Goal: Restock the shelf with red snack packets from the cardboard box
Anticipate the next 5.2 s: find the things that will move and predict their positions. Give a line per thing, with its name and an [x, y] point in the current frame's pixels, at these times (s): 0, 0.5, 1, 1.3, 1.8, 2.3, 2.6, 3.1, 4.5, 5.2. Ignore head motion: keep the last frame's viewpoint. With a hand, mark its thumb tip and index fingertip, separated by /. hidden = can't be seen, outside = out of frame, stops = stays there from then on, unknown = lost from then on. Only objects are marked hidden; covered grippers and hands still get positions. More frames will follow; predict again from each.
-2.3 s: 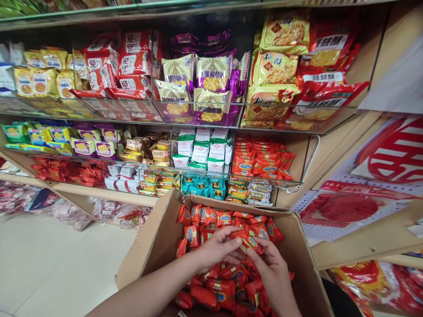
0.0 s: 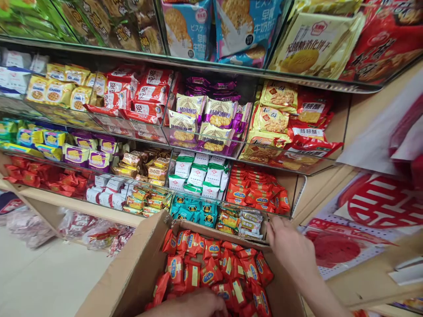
red snack packet: hidden hidden [239, 293] [237, 282] [238, 284] [236, 301] [231, 283] [240, 279] [278, 195] [275, 197]

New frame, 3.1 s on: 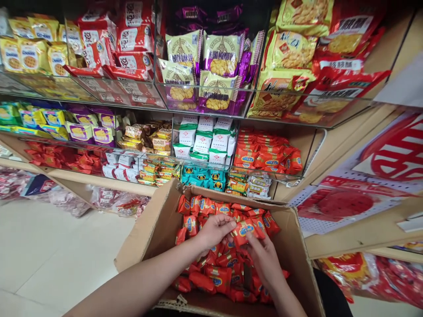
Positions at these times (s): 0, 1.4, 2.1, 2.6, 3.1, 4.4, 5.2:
red snack packet: [246, 231] [286, 156] [283, 159] stops
red snack packet: hidden hidden hidden hidden [238, 250] [265, 175] [267, 162]
left hand: [239, 224]/[235, 225] [240, 240]/[234, 237] [222, 267]/[231, 268] [218, 270]/[231, 273] [229, 251]/[230, 248] [229, 216]/[231, 216] [227, 258]/[233, 255]
right hand: [249, 233]/[247, 227] [282, 161]/[294, 162] [240, 259]/[235, 248] unknown

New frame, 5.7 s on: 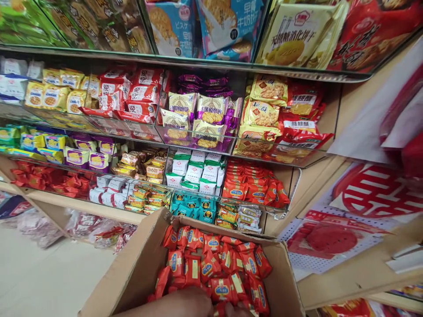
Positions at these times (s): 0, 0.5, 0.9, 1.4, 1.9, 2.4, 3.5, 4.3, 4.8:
red snack packet: [221, 310] [224, 284] [231, 267] [257, 222] [258, 195] stops
left hand: outside [227, 276]/[226, 270] [228, 268]/[230, 263] [228, 272]/[224, 259] [225, 282]/[223, 272] [224, 290]/[225, 283] [221, 303]/[225, 294] [214, 310]/[221, 306] outside

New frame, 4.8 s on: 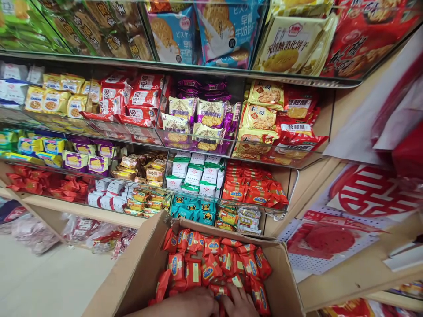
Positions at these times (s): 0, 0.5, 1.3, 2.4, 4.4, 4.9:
red snack packet: hidden [226, 294] [247, 181] hidden hidden hidden
left hand: outside [216, 309]/[221, 299] outside/[220, 311] [209, 252]/[208, 237] [215, 288]/[220, 277] [217, 287]/[223, 277]
right hand: [224, 308]/[217, 298] [238, 273]/[231, 273] [245, 180]/[244, 180] [225, 275]/[228, 272] unknown

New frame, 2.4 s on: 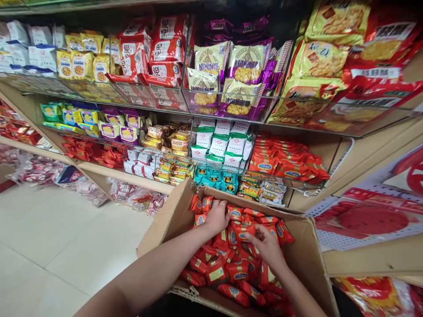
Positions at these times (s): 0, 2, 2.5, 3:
left hand: [229, 216]/[228, 203] [235, 243]/[239, 236] [238, 243]/[243, 236] [241, 238]/[241, 223]

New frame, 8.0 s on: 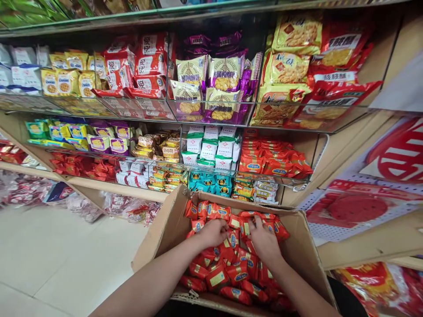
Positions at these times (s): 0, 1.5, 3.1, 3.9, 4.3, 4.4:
red snack packet: [247, 229] [236, 226] hidden hidden hidden hidden
red snack packet: hidden hidden hidden hidden [231, 247] [233, 239]
left hand: [227, 236]/[229, 233] [234, 215]/[227, 218] [236, 237]/[238, 234] [230, 244]/[235, 241] [230, 263]/[237, 237] [233, 256]/[239, 226]
right hand: [255, 233]/[250, 221] [244, 232]/[249, 235] [251, 127]/[252, 121] [246, 243]/[240, 242] unknown

